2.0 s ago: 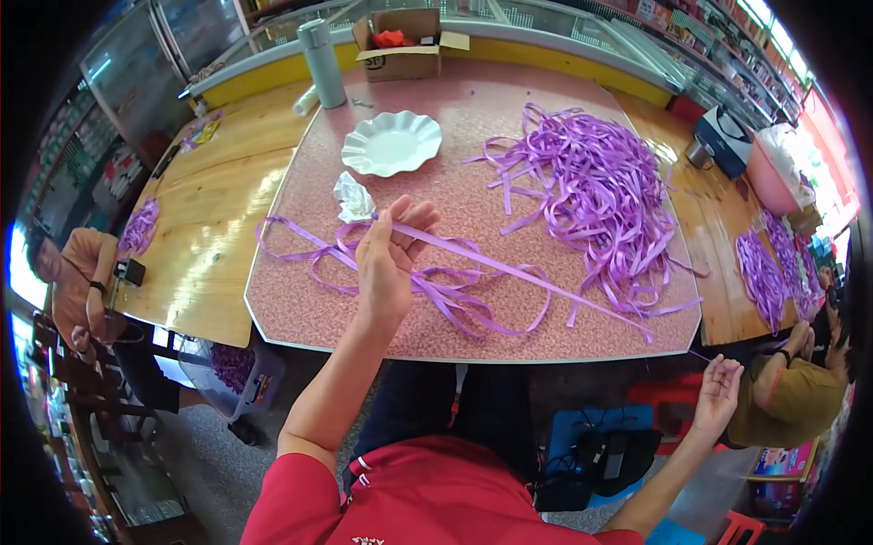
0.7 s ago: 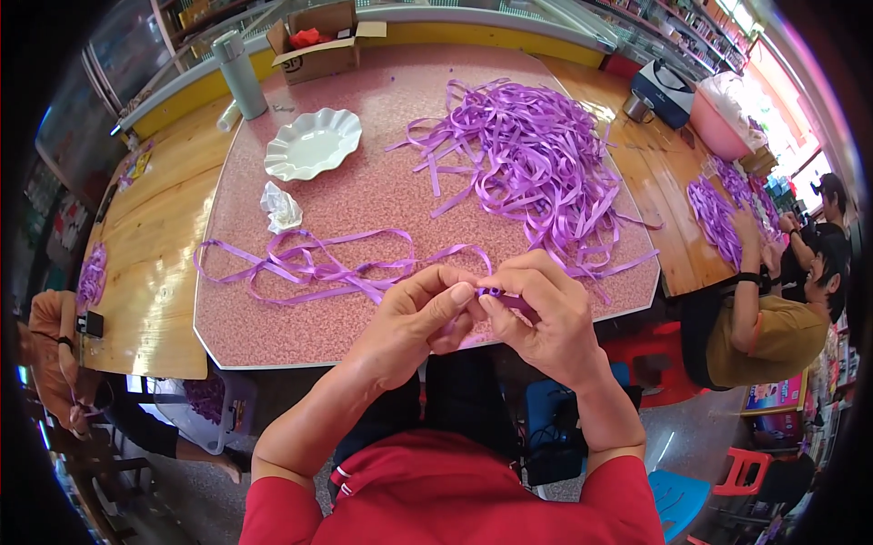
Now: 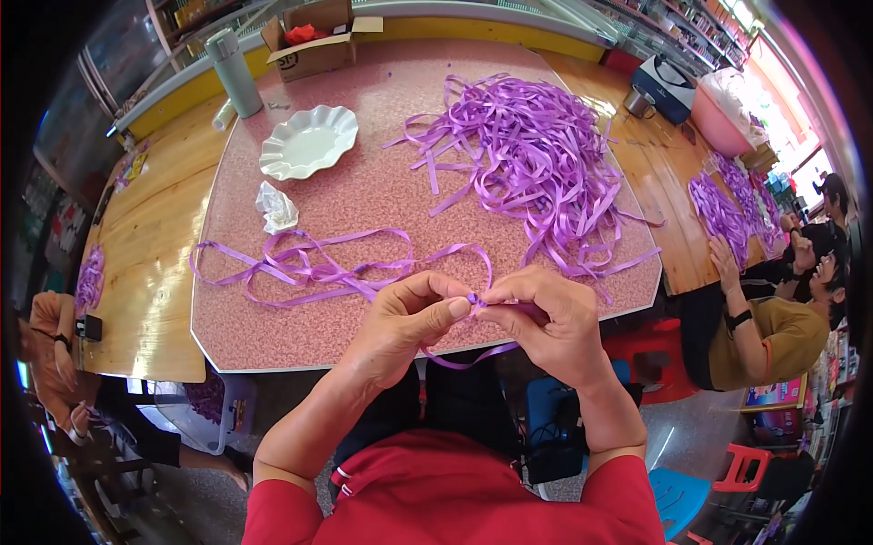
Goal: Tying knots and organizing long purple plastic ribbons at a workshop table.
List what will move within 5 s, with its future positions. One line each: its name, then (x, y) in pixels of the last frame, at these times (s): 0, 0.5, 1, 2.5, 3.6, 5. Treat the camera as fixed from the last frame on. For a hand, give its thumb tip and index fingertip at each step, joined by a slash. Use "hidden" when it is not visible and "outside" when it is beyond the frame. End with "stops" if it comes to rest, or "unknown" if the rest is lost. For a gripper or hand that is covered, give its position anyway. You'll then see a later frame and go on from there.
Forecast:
left hand: (463, 299)/(464, 294) (461, 310)/(464, 302) (463, 315)/(466, 307) (469, 323)/(465, 317) stops
right hand: (487, 314)/(488, 294) (502, 304)/(484, 289) (493, 316)/(492, 289) (489, 322)/(486, 311) (490, 331)/(490, 320) (488, 331)/(493, 326)

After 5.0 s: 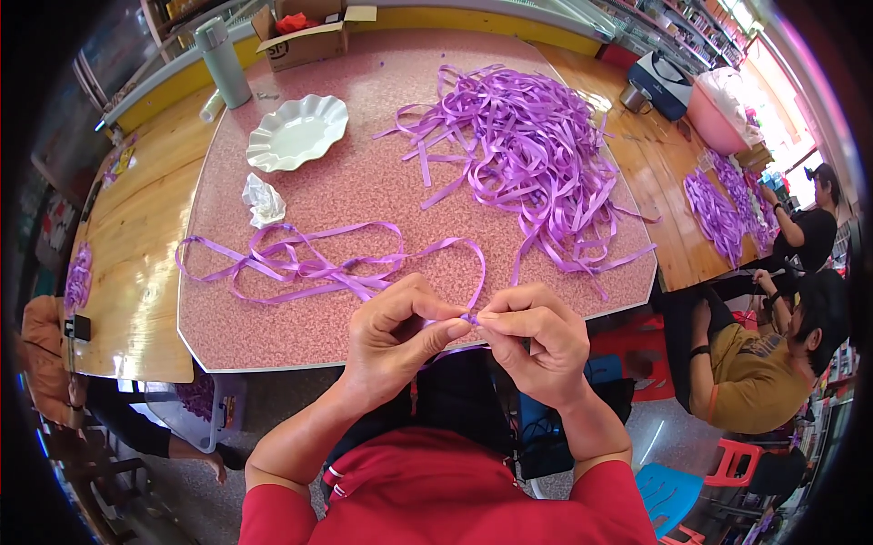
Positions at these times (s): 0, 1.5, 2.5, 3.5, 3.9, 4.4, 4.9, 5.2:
left hand: (464, 329)/(461, 319) (461, 333)/(458, 329) (461, 303)/(476, 313) (457, 326)/(458, 317) (467, 340)/(464, 324) (465, 343)/(463, 332) (441, 310)/(450, 313) (426, 300)/(441, 319)
right hand: (483, 330)/(489, 325) (477, 332)/(476, 316) (483, 314)/(491, 299) (471, 332)/(463, 305) (477, 341)/(469, 317) (470, 342)/(468, 324) (451, 319)/(451, 301) (448, 322)/(453, 300)

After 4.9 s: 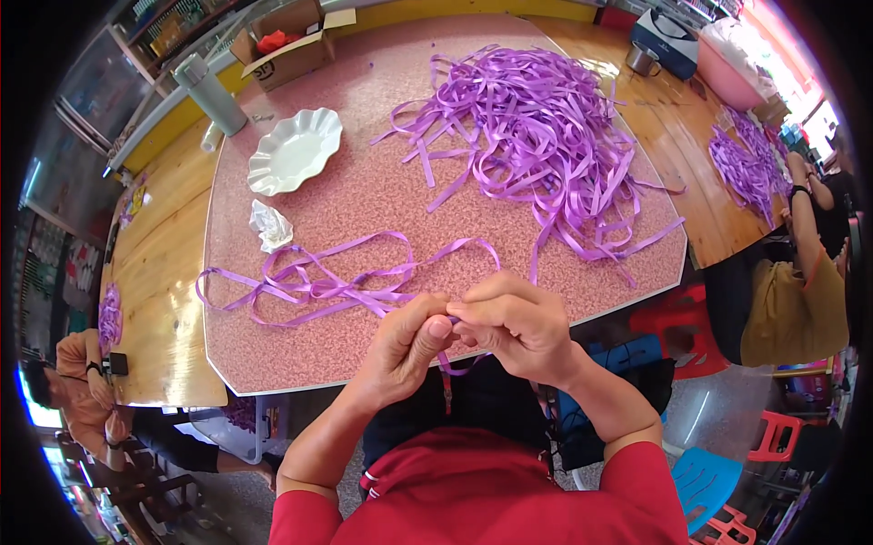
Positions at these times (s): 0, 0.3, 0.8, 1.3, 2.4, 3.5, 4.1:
purple ribbon with small clasp: (495, 259) (491, 259) (495, 264) (406, 318) stops
purple ribbon with small clasp: hidden hidden hidden (571, 234) (406, 172) (429, 198) (451, 248)
left hand: (446, 324)/(460, 322) (430, 315)/(452, 330) (440, 321)/(447, 316) (341, 233)/(332, 202) (358, 182)/(371, 180) (402, 209)/(415, 251) (424, 245)/(432, 268)
right hand: (459, 331)/(455, 315) (457, 333)/(457, 313) (475, 329)/(480, 316) (582, 235)/(582, 224) (386, 179)/(386, 168) (428, 225)/(426, 214) (455, 256)/(443, 248)

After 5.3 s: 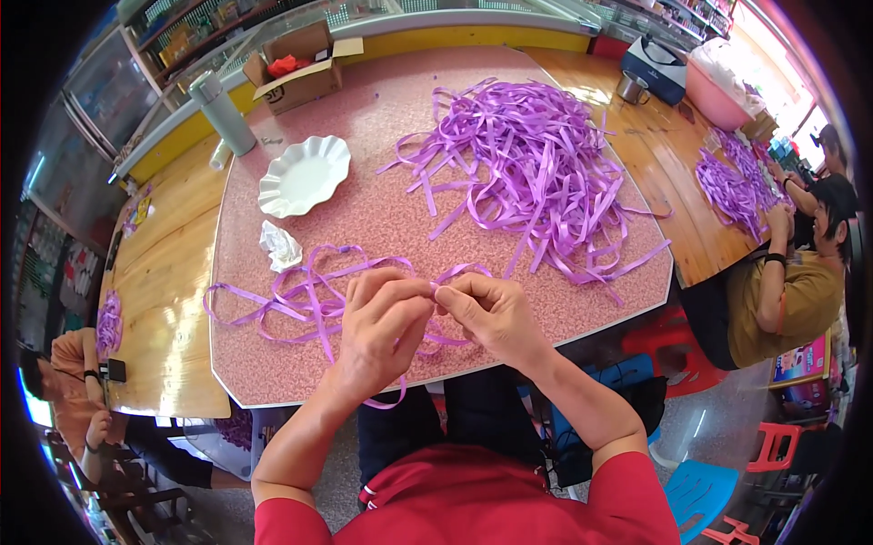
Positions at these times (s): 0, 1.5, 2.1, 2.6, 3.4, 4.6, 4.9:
left hand: (427, 311)/(426, 304) (439, 304)/(435, 281) (436, 298)/(435, 295) (440, 299)/(435, 287) (432, 294)/(426, 286) (441, 307)/(432, 294) (449, 310)/(438, 288)
right hand: (441, 299)/(437, 299) (449, 299)/(448, 291) (454, 292)/(447, 288) (456, 284)/(447, 291) (457, 296)/(447, 286) (461, 299)/(459, 293) (465, 301)/(464, 297)

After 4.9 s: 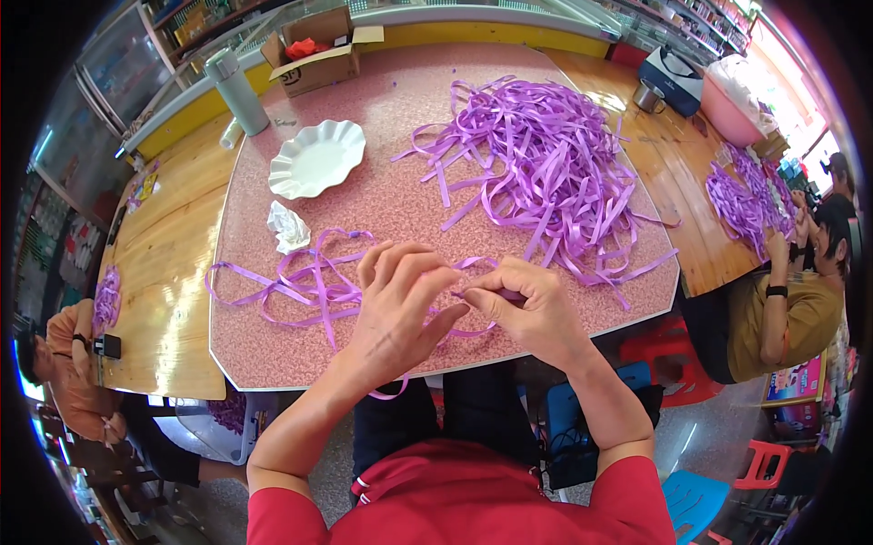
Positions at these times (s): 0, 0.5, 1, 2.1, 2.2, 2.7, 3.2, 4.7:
purple ribbon with small clasp: (477, 277) (519, 298) (562, 307) (480, 276) (455, 273) (433, 277) (424, 279) (469, 266)
left hand: (457, 302)/(448, 278) (432, 355)/(429, 351) (556, 255)/(562, 247) (395, 294)/(396, 292) (418, 294)/(420, 290) (407, 297)/(411, 296) (394, 256)/(410, 277) (438, 305)/(433, 298)
right hand: (474, 294)/(473, 290) (466, 340)/(475, 333) (517, 450)/(513, 441) (535, 231)/(545, 189) (454, 280)/(450, 246) (420, 277)/(416, 252) (432, 287)/(425, 274) (453, 292)/(448, 290)

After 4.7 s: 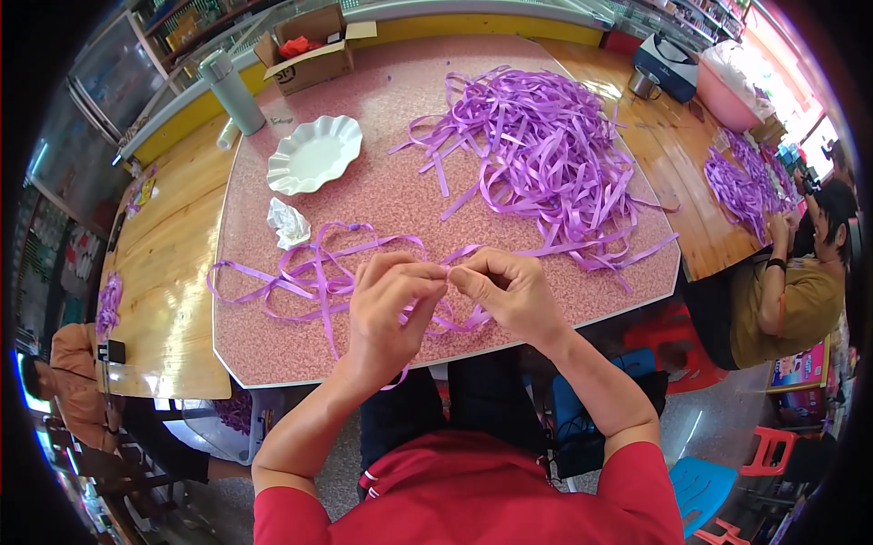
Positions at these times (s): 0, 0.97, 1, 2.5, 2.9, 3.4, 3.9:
left hand: (441, 293)/(436, 286) (430, 276)/(437, 271) (435, 280)/(440, 273) (442, 282)/(452, 271) (441, 279)/(443, 274) stops
right hand: (455, 280)/(451, 278) (454, 286)/(455, 276) (455, 286)/(455, 274) (469, 265)/(460, 272) (460, 267)/(453, 273) (463, 273)/(455, 263) (463, 276)/(459, 265)

